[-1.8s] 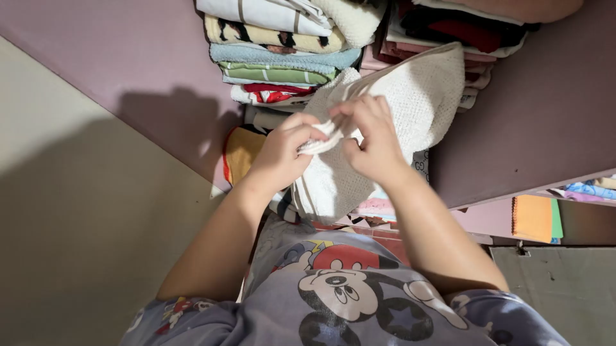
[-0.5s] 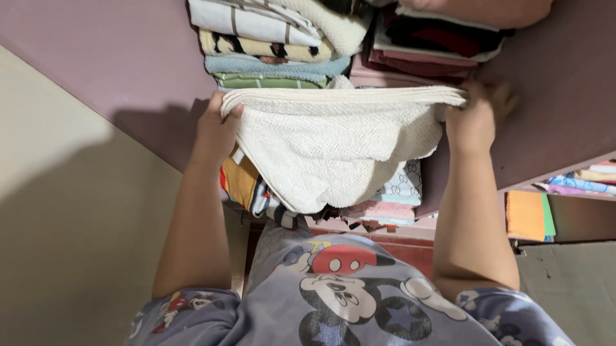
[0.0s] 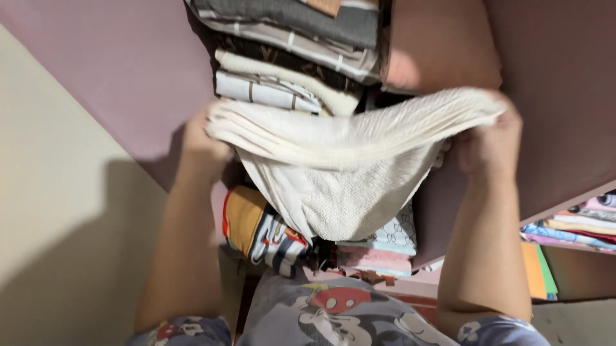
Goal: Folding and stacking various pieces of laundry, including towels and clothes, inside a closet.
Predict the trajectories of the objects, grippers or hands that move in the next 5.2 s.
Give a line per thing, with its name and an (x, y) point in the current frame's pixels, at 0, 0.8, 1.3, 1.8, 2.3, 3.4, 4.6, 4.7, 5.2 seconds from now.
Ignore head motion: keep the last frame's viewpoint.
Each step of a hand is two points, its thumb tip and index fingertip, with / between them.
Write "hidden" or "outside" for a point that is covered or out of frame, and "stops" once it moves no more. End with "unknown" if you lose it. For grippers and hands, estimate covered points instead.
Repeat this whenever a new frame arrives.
white textured towel: (342, 159) (339, 143) (328, 150) (312, 112) (317, 139) (302, 166) (316, 190) (329, 180) (305, 136)
left hand: (230, 132)/(231, 103) (204, 90)/(228, 84) (244, 161)/(254, 152) (181, 90)/(183, 73) (174, 71)/(153, 56) (188, 102)/(204, 101) (231, 173)/(228, 162) (208, 167)/(229, 162) (186, 114)/(187, 96)
right hand: (465, 108)/(473, 92) (502, 93)/(439, 85) (437, 115)/(416, 110) (447, 83)/(438, 61) (466, 56)/(467, 48) (409, 152)/(397, 145) (396, 166)/(390, 157) (428, 134)/(410, 131) (406, 120)/(399, 101)

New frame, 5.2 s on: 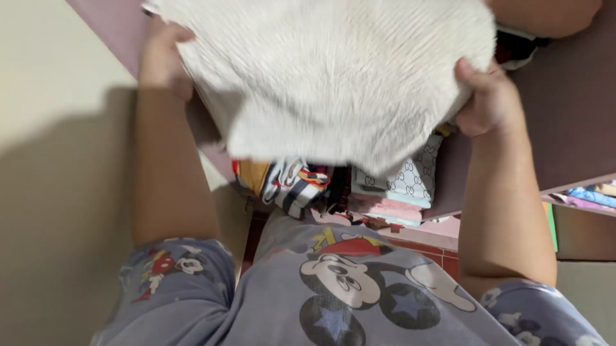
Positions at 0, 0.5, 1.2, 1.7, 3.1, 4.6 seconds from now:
white textured towel: (332, 72) (321, 154) (312, 155) (335, 127) outside hidden
left hand: (191, 30)/(192, 7) (243, 165)/(243, 161) (237, 164)/(240, 163) (229, 142)/(251, 134) unknown
right hand: (460, 62)/(455, 37) (396, 169)/(394, 161) (379, 137)/(363, 143) (406, 110)/(385, 107) unknown

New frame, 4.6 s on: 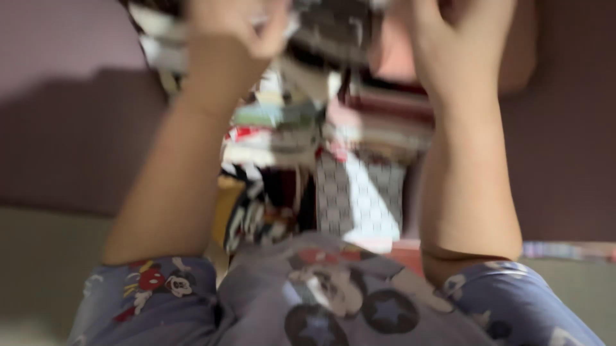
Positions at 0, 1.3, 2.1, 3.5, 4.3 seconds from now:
folded laundry stack with monogram-patterned top: (359, 200) (358, 206) (360, 206) (349, 192) outside
left hand: (285, 8)/(277, 5) (337, 214)/(333, 215) (337, 217)/(342, 217) (301, 179)/(313, 163) outside
right hand: outside/(422, 6) (385, 227)/(370, 245) (388, 224)/(364, 220) (437, 190)/(383, 184) outside

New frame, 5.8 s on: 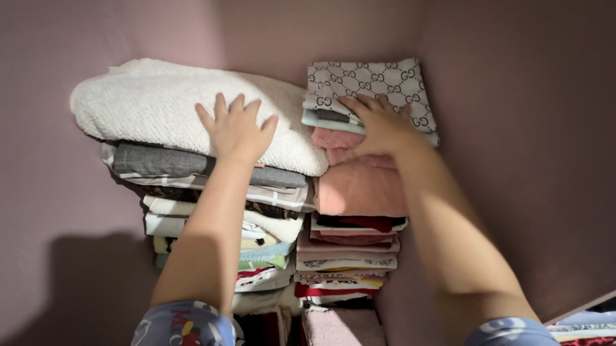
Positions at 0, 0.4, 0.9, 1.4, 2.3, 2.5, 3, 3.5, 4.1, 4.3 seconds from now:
folded laundry stack with monogram-patterned top: (366, 101) (377, 123) (374, 132) (350, 190) stops
folded laundry stack with fluffy pink top: (342, 327) (342, 327) (342, 327) (342, 327) outside outside outside outside outside outside
left hand: (273, 120)/(256, 101) (382, 115)/(374, 97) (374, 134)/(363, 116) (362, 230)/(363, 218) outside outside outside outside outside outside
right hand: (340, 163)/(339, 97) (389, 115)/(396, 99) (379, 124)/(387, 116) (412, 191)/(411, 188) outside outside outside outside outside outside

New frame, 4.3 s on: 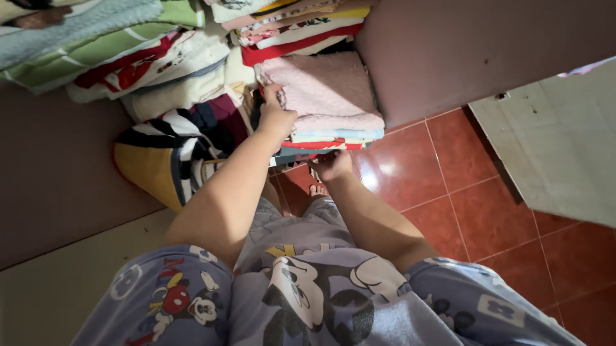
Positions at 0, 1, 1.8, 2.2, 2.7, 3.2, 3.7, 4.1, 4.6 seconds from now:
folded laundry stack with fluffy pink top: (322, 96) (337, 70) (295, 56) hidden hidden hidden hidden hidden hidden
left hand: (294, 115)/(279, 86) (303, 104)/(306, 67) (198, 89)/(248, 101) (123, 46)/outside unknown
right hand: (339, 137)/(325, 134) (369, 108)/(338, 107) (338, 67)/(323, 49) (307, 31)/outside unknown

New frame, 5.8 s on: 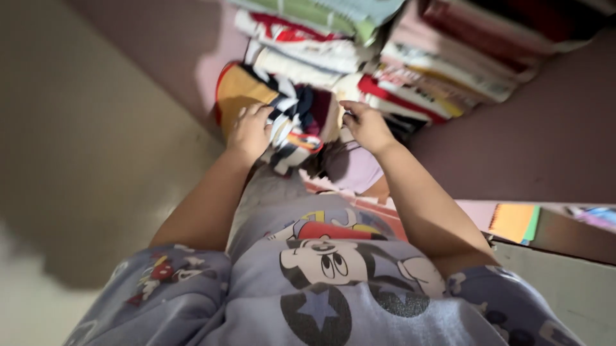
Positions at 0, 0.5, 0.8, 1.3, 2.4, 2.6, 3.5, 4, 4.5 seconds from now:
yellow blanket with red, black and white stripes: (265, 113) (250, 112) (249, 117) (243, 115) (319, 43) (323, 52) (396, 47) (334, 83) (434, 44)
left hand: (268, 124)/(271, 108) (267, 138)/(236, 102) (260, 143)/(244, 126) (231, 134)/(227, 129) outside (386, 20)/outside (337, 53)/(350, 1) (380, 9)/outside (271, 42)/(253, 34)
right hand: (350, 116)/(344, 104) (311, 138)/(316, 123) (279, 130)/(289, 115) (269, 105)/(272, 105) (413, 61)/(411, 51) (380, 58)/outside outside (384, 97)/(393, 5) outside

